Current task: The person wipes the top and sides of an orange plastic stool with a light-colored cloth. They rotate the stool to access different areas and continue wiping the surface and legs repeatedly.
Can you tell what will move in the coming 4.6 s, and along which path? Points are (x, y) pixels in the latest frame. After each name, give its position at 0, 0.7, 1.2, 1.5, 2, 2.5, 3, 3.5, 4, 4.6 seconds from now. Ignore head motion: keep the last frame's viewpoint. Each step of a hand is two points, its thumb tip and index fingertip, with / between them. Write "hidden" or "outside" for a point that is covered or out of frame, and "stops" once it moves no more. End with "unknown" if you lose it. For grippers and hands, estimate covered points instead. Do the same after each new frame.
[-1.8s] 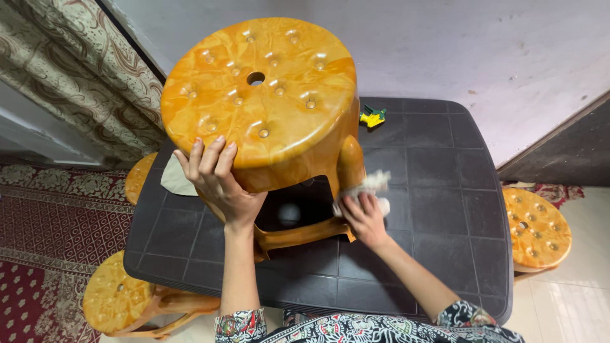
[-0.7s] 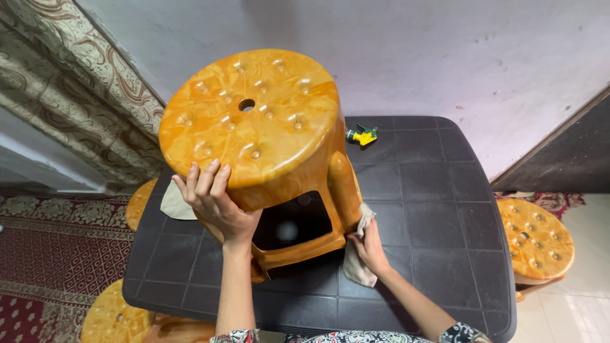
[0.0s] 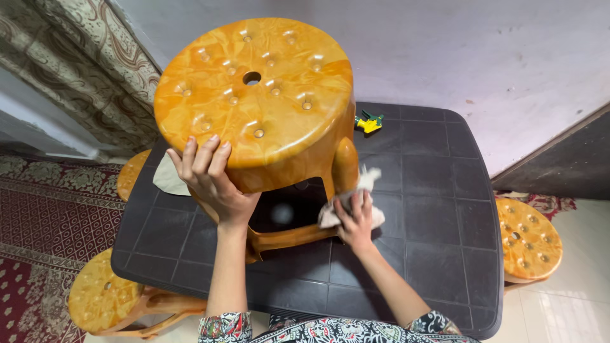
orange plastic stool: (267, 137) (268, 138) (271, 142) (274, 148) (267, 145) (261, 144) (252, 160) stops
light-colored cloth: (355, 202) (338, 152) (348, 231) (354, 243) (356, 243) (357, 246) (352, 223) (363, 179) (349, 197) (346, 233)
left hand: (275, 162)/(227, 148) (273, 159)/(230, 145) (276, 161)/(231, 147) (276, 164)/(228, 150) (341, 206)/(323, 193) (320, 174)/(324, 192) (257, 225)/(267, 203) (259, 231)/(271, 210) (260, 229)/(273, 209) (259, 228)/(268, 206)
right hand: (341, 217)/(334, 199) (341, 150)/(334, 127) (342, 220)/(361, 201) (348, 234)/(364, 214) (349, 236)/(367, 212) (368, 245)/(366, 229) (344, 238)/(346, 230) (353, 166)/(352, 162) (351, 200)/(357, 183) (347, 252)/(340, 225)

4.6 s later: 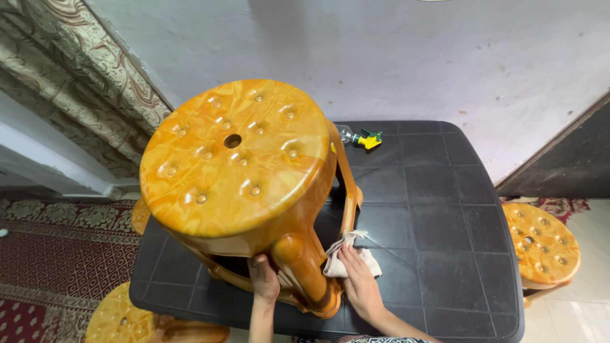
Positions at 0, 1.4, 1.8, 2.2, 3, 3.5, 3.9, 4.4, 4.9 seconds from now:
light-colored cloth: (349, 257) (377, 226) (348, 166) (373, 235) (363, 245) (331, 203) (351, 243) (312, 180) (353, 247)
left hand: (260, 260)/(269, 236) (186, 249)/(204, 230) (269, 249)/(185, 259) (254, 249)/(187, 246) (237, 246)/(174, 232) (236, 245)/(172, 232) (238, 243)/(173, 232) (235, 244)/(170, 232) (234, 247)/(169, 237)
right hand: (351, 276)/(342, 249) (377, 218)/(376, 211) (343, 179)/(336, 143) (363, 248)/(366, 214) (344, 269)/(334, 248) (328, 190)/(324, 167) (345, 266)/(342, 250) (321, 191)/(311, 169) (352, 270)/(342, 259)

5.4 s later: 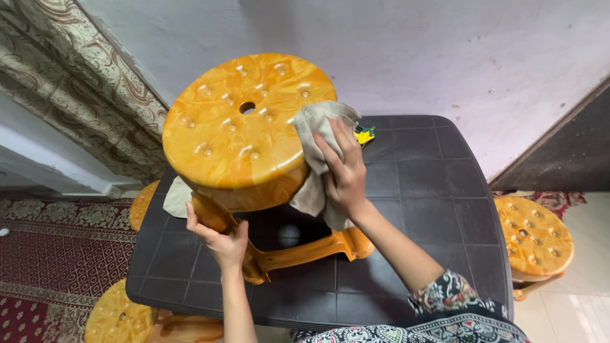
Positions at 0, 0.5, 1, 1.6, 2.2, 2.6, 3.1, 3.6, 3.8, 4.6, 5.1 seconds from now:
orange plastic stool: (264, 163) (263, 164) (268, 163) (266, 160) (265, 164) (266, 163) (266, 164) (263, 162) (262, 161) (265, 163) (251, 167)
light-colored cloth: (319, 152) (365, 230) (358, 179) (365, 227) (350, 167) (361, 192) (370, 242) (349, 160) (351, 107) (207, 156) (261, 170)
left hand: (243, 219)/(187, 205) (247, 217)/(187, 209) (250, 215)/(192, 207) (249, 215)/(193, 205) (245, 218)/(191, 204) (247, 216)/(193, 205) (248, 217)/(192, 206) (248, 216)/(189, 204) (246, 215)/(189, 205) (214, 211)/(203, 195) (221, 227)/(200, 193)
right hand: (326, 164)/(318, 141) (352, 253)/(368, 224) (342, 209)/(345, 187) (353, 242)/(363, 228) (333, 193)/(338, 179) (338, 203)/(343, 186) (352, 232)/(367, 220) (348, 159)/(354, 146) (344, 109)/(344, 99) (187, 192)/(195, 179) (274, 195)/(261, 187)

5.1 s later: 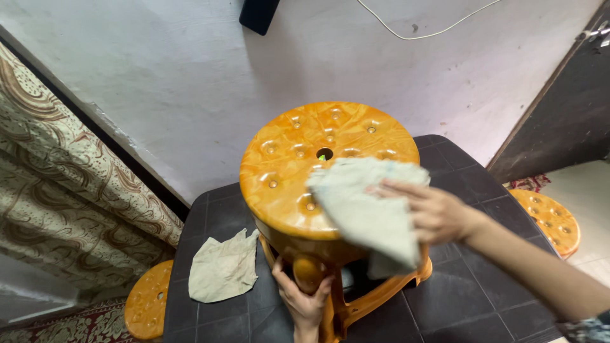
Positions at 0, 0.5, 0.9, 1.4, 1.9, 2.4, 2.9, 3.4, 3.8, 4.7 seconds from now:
orange plastic stool: (335, 208) (334, 204) (338, 200) (341, 202) (335, 205) (336, 198) (334, 199) (336, 205) (334, 200) (335, 192)
light-colored cloth: (370, 205) (366, 184) (292, 227) (302, 123) (378, 165) (278, 163) (366, 162) (289, 237) (344, 108) (383, 120)
left hand: (332, 279)/(284, 252) (335, 277)/(284, 252) (333, 275)/(285, 249) (333, 276)/(286, 248) (334, 273)/(285, 250) (326, 280)/(281, 255) (324, 277)/(279, 253) (323, 278)/(278, 257) (324, 276)/(281, 254) (324, 265)/(281, 236)
right hand: (393, 226)/(378, 222) (376, 212)/(360, 196) (284, 261)/(265, 256) (296, 112)/(286, 110) (387, 193)/(360, 184) (265, 163)/(251, 158) (375, 162)/(355, 148) (261, 244)/(237, 245) (341, 92)/(330, 85) (379, 110)/(371, 110)

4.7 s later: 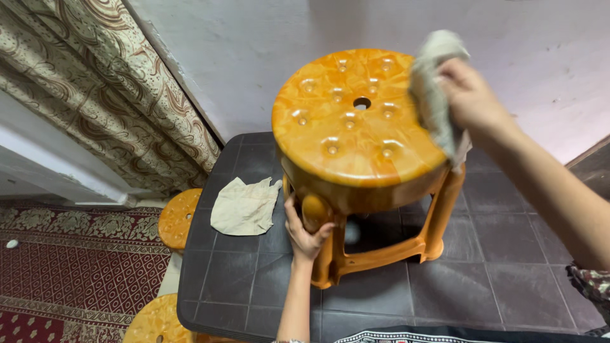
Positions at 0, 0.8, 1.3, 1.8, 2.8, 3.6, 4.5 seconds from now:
orange plastic stool: (364, 160) (371, 159) (371, 148) stops
light-colored cloth: (438, 95) (347, 173) (331, 263) (329, 209) (321, 224) (325, 205) (313, 208)
left hand: (333, 228)/(299, 190) (346, 193)/(318, 172) (327, 264)/(315, 257) (330, 224)/(320, 219) (335, 252)/(327, 249) (338, 229)/(329, 222) (337, 230)/(330, 219)
right hand: (438, 83)/(429, 81) (366, 103)/(363, 99) (366, 93)/(372, 83) (366, 95)/(378, 90) (367, 94)/(379, 89) (367, 92)/(378, 86) (363, 97)/(377, 90)

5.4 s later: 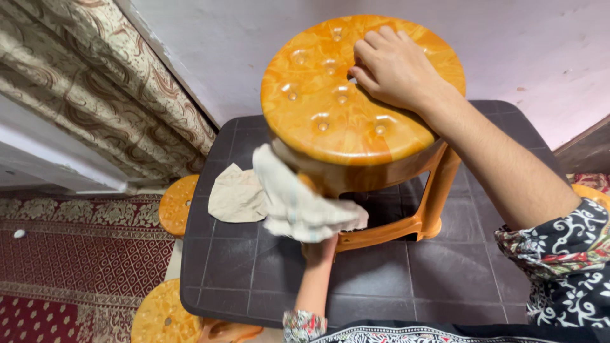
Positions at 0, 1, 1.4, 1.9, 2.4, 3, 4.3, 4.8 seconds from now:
orange plastic stool: (360, 133) (361, 141) (361, 143) (360, 147) (353, 150) stops
light-colored cloth: (300, 202) (287, 177) (285, 114) (308, 130) (371, 147) (366, 139) (293, 104) (388, 119)
left hand: (334, 214)/(323, 203) (337, 183)/(326, 181) (276, 87)/(276, 74) (300, 105)/(303, 90) (400, 167)/(404, 145) (390, 127)/(400, 105) (302, 94)/(307, 71) (418, 123)/(427, 97)
right hand: (352, 74)/(365, 63) (353, 72)/(363, 60) (355, 72)/(364, 61) (406, 45)/(410, 45) (466, 109)/(445, 121) (458, 114)/(432, 130) (455, 114)/(432, 126) (461, 112)/(433, 121)

